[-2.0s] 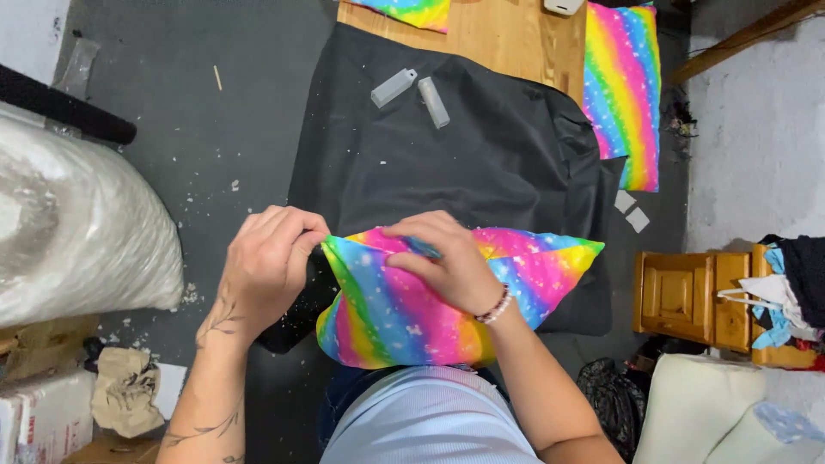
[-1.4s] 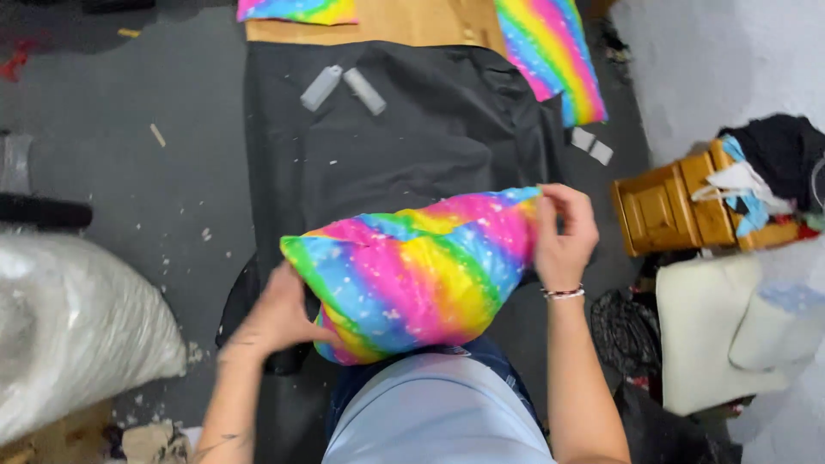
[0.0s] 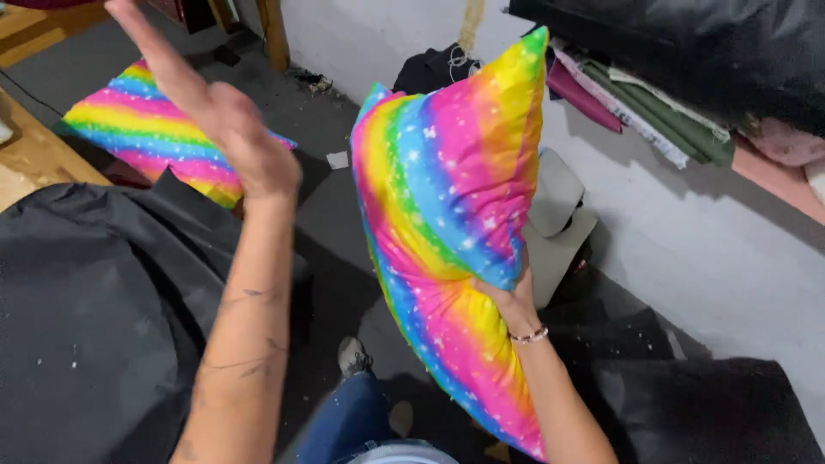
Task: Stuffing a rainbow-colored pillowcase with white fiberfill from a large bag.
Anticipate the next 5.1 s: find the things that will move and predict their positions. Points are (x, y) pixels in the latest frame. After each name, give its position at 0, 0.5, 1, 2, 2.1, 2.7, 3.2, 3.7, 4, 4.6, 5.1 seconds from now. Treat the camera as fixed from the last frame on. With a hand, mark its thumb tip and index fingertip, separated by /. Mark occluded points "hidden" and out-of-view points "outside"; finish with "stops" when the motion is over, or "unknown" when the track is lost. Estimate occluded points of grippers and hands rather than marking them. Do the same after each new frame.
stuffed rainbow pillow: (451, 245) (466, 131) (285, 130) (291, 98) (279, 93) (211, 70) (216, 86) (205, 74) (210, 79) (208, 87) (208, 87)
left hand: (233, 115)/(138, 27) (341, 153)/(322, 156) (262, 91)/(293, 92) (227, 75)/(252, 82) (212, 74)/(239, 82) (163, 41)/(140, 69) (191, 74)/(176, 110) (193, 78)/(179, 113) (198, 87)/(183, 122) (184, 97)/(182, 125) (253, 136)/(249, 154)
right hand: (472, 283)/(501, 228) (478, 147)/(500, 122) (305, 89)/outside (298, 22)/(284, 21) (285, 16)/(279, 20) (215, 12)/(240, 29) (221, 39)/(216, 33) (219, 67)/(224, 71) (234, 74)/(230, 71) (277, 47)/(281, 45) (270, 77)/(272, 79)

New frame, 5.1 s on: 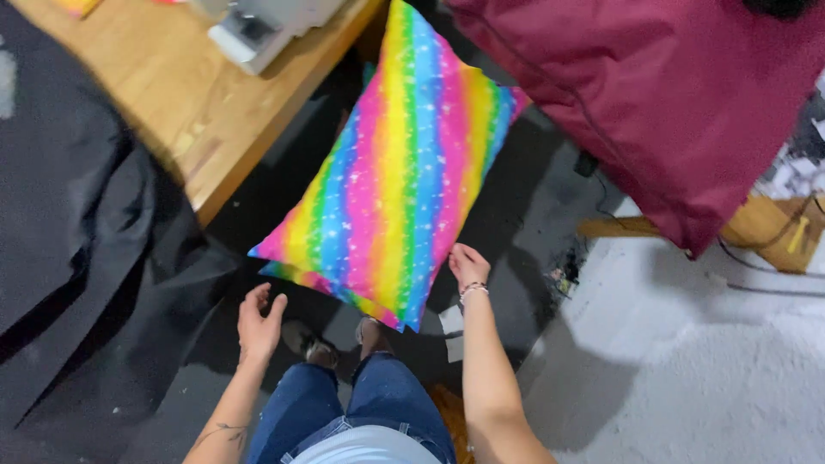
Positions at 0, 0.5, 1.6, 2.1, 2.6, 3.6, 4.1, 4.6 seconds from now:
stuffed rainbow pillow: (393, 180) (403, 166) (380, 172) stops
left hand: (283, 296)/(269, 287) (302, 205)/(289, 196) (323, 179)/(293, 183) (287, 191)/(268, 194) (284, 315)/(272, 306) unknown
right hand: (455, 245)/(459, 244) (496, 198)/(490, 202) (458, 189)/(449, 197) (466, 218)/(467, 219) (371, 264)/(374, 261) outside outside outside

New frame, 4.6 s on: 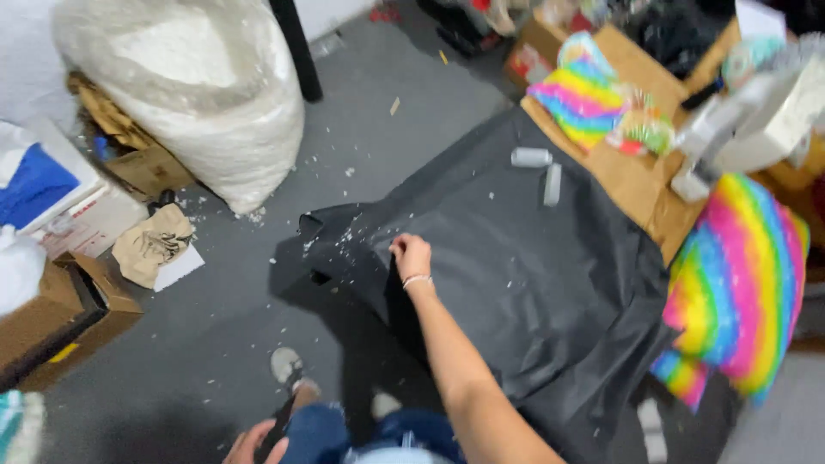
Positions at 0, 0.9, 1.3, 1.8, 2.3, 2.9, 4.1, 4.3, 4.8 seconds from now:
small empty rainbow pillowcase: (577, 106) (577, 106) (577, 106) (577, 106) (577, 106) (577, 106) (577, 106) (596, 73) (591, 75)
clear plastic case half with tab: (530, 157) (530, 157) (530, 157) (530, 157) (530, 157) (567, 123) hidden hidden hidden
clear plastic needle case: (552, 184) (552, 184) (552, 184) (552, 184) (556, 162) (580, 125) (609, 153) (606, 155) (636, 130)
left hand: (284, 443)/(274, 425) (307, 217)/(313, 205) (319, 188)/(331, 185) (434, 135)/(447, 133) (550, 167)/(557, 163) (583, 134)/(577, 127) (582, 156)/(593, 142) (575, 147)/(572, 137) (535, 112)/(541, 105)
right hand: (396, 249)/(397, 245) (431, 196)/(431, 185) (457, 176)/(470, 167) (544, 172)/(550, 173) (572, 174)/(576, 174) (580, 145)/(580, 150) (599, 156)/(609, 153) (590, 163)/(602, 160) (593, 142)/(593, 148)

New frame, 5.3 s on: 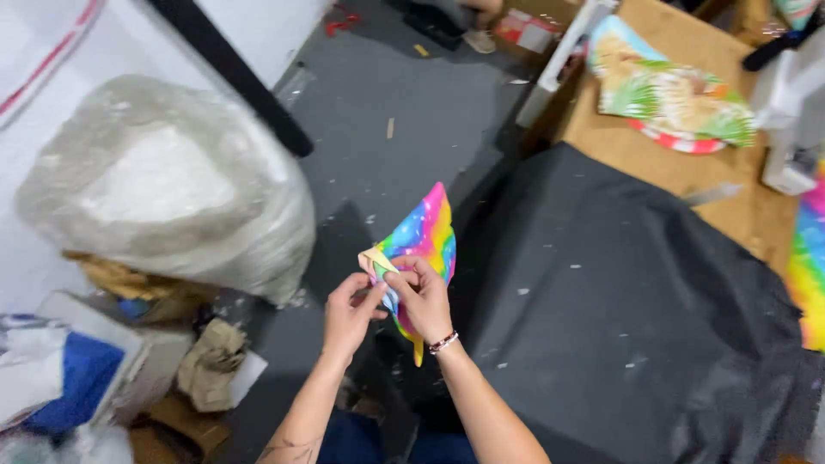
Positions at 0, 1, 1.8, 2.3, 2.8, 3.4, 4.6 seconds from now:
small empty rainbow pillowcase: (415, 258) (271, 250) (197, 248) (202, 244) (161, 218) (228, 224) (262, 237)
left hand: (382, 286)/(376, 282) (263, 268)/(246, 260) (190, 236)/(189, 243) (206, 242)/(196, 227) (143, 219)/(148, 206) (217, 209)/(223, 194) (233, 221)/(240, 207)
right hand: (386, 277)/(390, 264) (277, 249)/(279, 242) (211, 248)/(207, 233) (205, 216)/(200, 209) (221, 199)/(213, 180) (254, 203)/(231, 179) (245, 204)/(231, 189)

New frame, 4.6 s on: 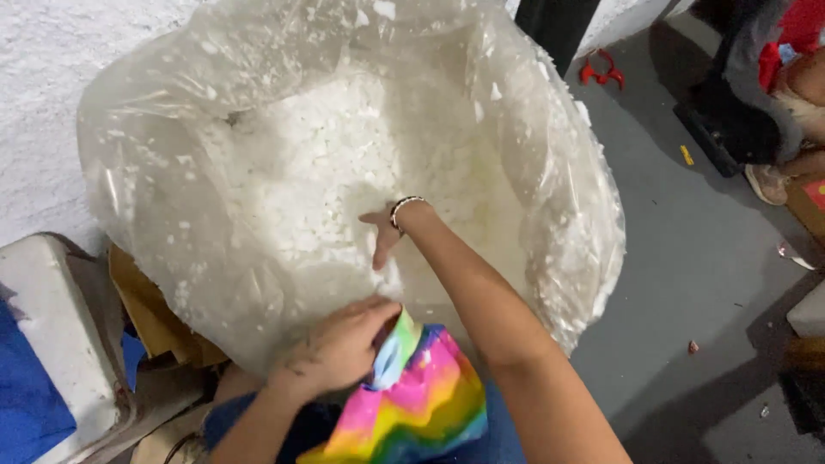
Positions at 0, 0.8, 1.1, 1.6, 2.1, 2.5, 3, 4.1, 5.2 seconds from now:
small empty rainbow pillowcase: (412, 400) (391, 447) (391, 447) (391, 447) (391, 447) (391, 447) (391, 447) (414, 432) (292, 180)
handful of white fiberfill: hidden hidden hidden (376, 180) (368, 184) (370, 185) (368, 182) (405, 167) (414, 144)
left hand: (377, 340)/(401, 311) (360, 190)/(330, 196) (361, 195)/(352, 206) (353, 173)/(332, 186) (358, 168)/(343, 185) (327, 160)/(349, 169) (325, 156)/(370, 159) (379, 457)/(390, 448) (256, 174)/(213, 59)
right hand: (384, 271)/(365, 219) (371, 222)/(410, 191) (376, 191)/(389, 201) (377, 185)/(377, 184) (378, 160)/(388, 156) (350, 235)/(351, 187) (339, 194)/(348, 169) (390, 164)/(398, 148) (396, 138)/(411, 127)

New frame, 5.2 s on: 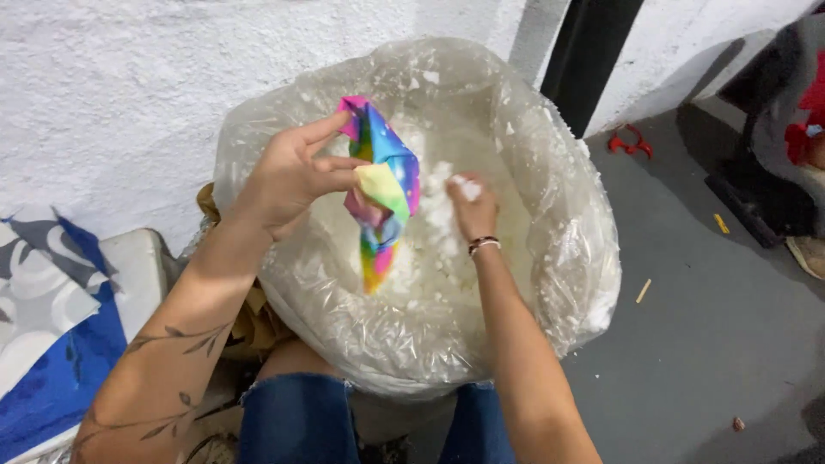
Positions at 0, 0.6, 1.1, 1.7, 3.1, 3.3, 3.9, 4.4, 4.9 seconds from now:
small empty rainbow pillowcase: (380, 193) (392, 273) (339, 370) (269, 420) (370, 262) (370, 262) (370, 262) (370, 262) hidden
large plastic bag of fiberfill: (419, 219) (419, 219) (419, 219) (419, 219) (411, 177) (403, 177) (394, 178) (380, 192) (382, 214)
left hand: (367, 181)/(348, 113) (385, 208)/(365, 147) (259, 420)/(273, 382) (312, 383)/(320, 363) (479, 226)/(500, 232) (463, 243)/(447, 226) (478, 198)/(465, 170) (397, 145)/(436, 90) (363, 122)/(407, 69)
right hand: (447, 184)/(460, 178) (393, 226)/(398, 203) (388, 330)/(381, 331) (364, 363)/(359, 344) (634, 203)/(642, 157) (644, 215)/(643, 193) (648, 230)/(642, 210) (531, 210)/(543, 167) (539, 154)/(539, 142)

